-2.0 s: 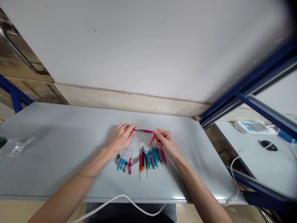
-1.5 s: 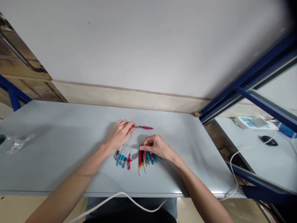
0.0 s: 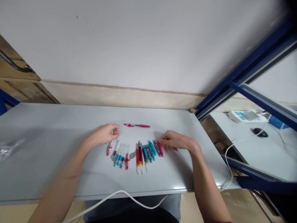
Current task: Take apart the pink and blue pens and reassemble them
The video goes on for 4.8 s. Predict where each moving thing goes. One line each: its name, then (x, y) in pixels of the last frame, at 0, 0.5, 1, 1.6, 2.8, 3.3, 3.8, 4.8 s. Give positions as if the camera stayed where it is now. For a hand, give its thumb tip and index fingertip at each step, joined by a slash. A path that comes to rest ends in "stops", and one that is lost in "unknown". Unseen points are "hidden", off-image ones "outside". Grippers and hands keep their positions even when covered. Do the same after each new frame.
clear pen barrel with pink clip: (110, 149) (112, 151) (112, 153) (109, 160) stops
pink pen grip section: (145, 126) (145, 126) (144, 126) (143, 125) (144, 128) (142, 131) (139, 132) (140, 130)
left hand: (118, 137)/(115, 136) (123, 138)/(116, 140) (123, 135)/(115, 139) (128, 124)/(131, 119) (128, 128)/(127, 135) (129, 130)/(129, 136) (131, 131)/(129, 137) (134, 132)/(138, 130)
right hand: (160, 143)/(168, 150) (161, 142)/(167, 150) (151, 126)/(149, 126) (146, 123)/(146, 127) (143, 129)/(141, 129) (139, 132)/(138, 130) (139, 132)/(138, 134) (141, 130)/(137, 131)

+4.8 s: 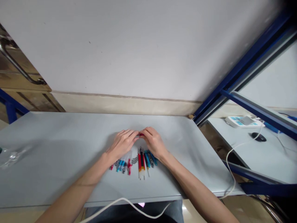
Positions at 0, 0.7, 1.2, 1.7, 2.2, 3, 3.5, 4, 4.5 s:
pink pen grip section: (141, 134) hidden hidden hidden (141, 150) (145, 144) (147, 141) (166, 152) (165, 157)
black ink refill: hidden (140, 134) (133, 130) (134, 132) (135, 132) (136, 133) (136, 132) (136, 133) (139, 134)
left hand: (135, 136)/(139, 135) (131, 136)/(138, 136) (125, 131)/(127, 135) (127, 133)/(127, 138) (127, 133)/(127, 138) (129, 134)/(129, 139) (129, 134)/(130, 139) (130, 135)/(130, 139) (134, 136)/(134, 140)
right hand: (142, 134)/(138, 136) (146, 134)/(140, 136) (151, 129)/(148, 132) (138, 148)/(134, 151) (138, 151)/(134, 154) (137, 155)/(135, 161) (145, 141)/(143, 143) (161, 142)/(163, 147) (146, 134)/(144, 131)

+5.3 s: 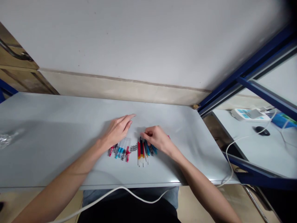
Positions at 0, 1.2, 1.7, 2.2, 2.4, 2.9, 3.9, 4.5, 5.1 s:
pink pen grip section: (169, 138) (169, 138) (170, 143) (165, 143) (167, 139) (175, 140) stops
left hand: (131, 122)/(136, 116) (130, 122)/(134, 118) (112, 128)/(111, 128) (114, 133)/(112, 137) (117, 129)/(115, 134) (112, 114)/(108, 116) (109, 120)/(106, 120) (109, 117)/(112, 116) (106, 118)/(117, 111)
right hand: (143, 134)/(150, 142) (151, 129)/(155, 132) (169, 132)/(168, 134) (164, 133)/(163, 137) (161, 128)/(161, 132) (162, 119)/(162, 119) (172, 122)/(178, 122) (172, 121)/(177, 121) (171, 119)/(172, 104)

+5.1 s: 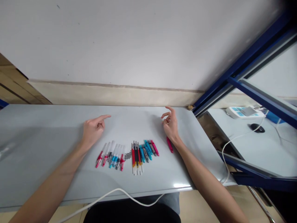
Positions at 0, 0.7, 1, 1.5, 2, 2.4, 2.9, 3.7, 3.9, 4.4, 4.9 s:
pink pen grip section: (170, 145) (170, 145) (170, 145) (170, 145) (164, 145) hidden hidden (172, 149) (172, 149) (172, 149) (171, 152)
black ink refill: (136, 157) (136, 157) (136, 157) (136, 157) (136, 157) (136, 157) (136, 157) (155, 140) (160, 135) (174, 124) (167, 123)
left hand: (100, 127)/(110, 118) (107, 119)/(110, 121) (106, 120)/(109, 121) (108, 123)/(114, 124) (110, 126)/(115, 125) (103, 145)/(103, 146) (106, 145)/(106, 146) (116, 131)/(118, 126) (118, 125)/(120, 121) (115, 119)/(117, 115) (118, 123)/(121, 119)
right hand: (165, 123)/(165, 108) (164, 124)/(158, 118) (163, 116)/(160, 119) (164, 116)/(162, 117) (167, 143)/(161, 137) (156, 138)/(152, 139) (138, 141)/(141, 140) (140, 137)/(141, 142) (142, 134)/(143, 140) (169, 117)/(169, 123) (169, 141)/(174, 146)

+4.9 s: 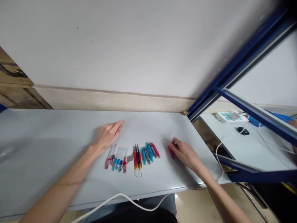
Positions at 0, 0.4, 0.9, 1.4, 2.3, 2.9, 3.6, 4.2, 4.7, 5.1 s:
clear pen barrel with pink clip: hidden hidden hidden (132, 131) (128, 132) (124, 132) (117, 133) (119, 136) (119, 138) (117, 137)
pink pen grip section: (171, 152) (160, 151) (163, 147) stops
black ink refill: (166, 126) (162, 126) (156, 126) (143, 127) (139, 130) (135, 136) (117, 120) (120, 123) (122, 125) (123, 122)
left hand: (121, 126)/(123, 123) (121, 127)/(123, 124) (125, 130)/(129, 127) (130, 133)/(131, 132) (131, 133)/(131, 133) (133, 137)/(133, 138) (119, 121)/(119, 124) (122, 123)/(121, 124) (124, 126)/(123, 126) (124, 124)/(124, 129)
right hand: (168, 143)/(173, 148) (158, 143)/(162, 151) (152, 115)/(150, 125) (148, 122)/(145, 125) (144, 129)/(144, 128) (136, 135)/(137, 137) (133, 140)/(132, 141) (131, 161)/(131, 155) (131, 158)/(130, 155) (138, 138)/(139, 137)

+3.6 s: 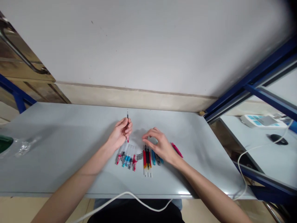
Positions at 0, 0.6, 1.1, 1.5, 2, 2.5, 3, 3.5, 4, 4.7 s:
clear pen barrel with pink clip: (128, 131) (129, 134) (130, 137) (127, 135) hidden hidden hidden hidden hidden (118, 138)
black ink refill: (128, 118) (130, 121) (133, 123) (134, 121) hidden hidden hidden hidden hidden hidden
left hand: (130, 119)/(129, 122) (133, 122)/(132, 122) (134, 125)/(134, 124) (135, 123)/(135, 127) (141, 134)/(142, 135) (141, 133)/(142, 134) (142, 134)/(142, 135) (142, 135)/(142, 136) (141, 136)/(146, 135) (144, 138)/(145, 138)
right hand: (143, 139)/(143, 141) (140, 160)/(140, 153) (140, 157)/(140, 154) (148, 138)/(149, 137) (153, 130)/(155, 128) (152, 132)/(154, 130) (151, 132)/(154, 131) (151, 134)/(153, 132) (149, 135)/(151, 134) (157, 137)/(154, 131)

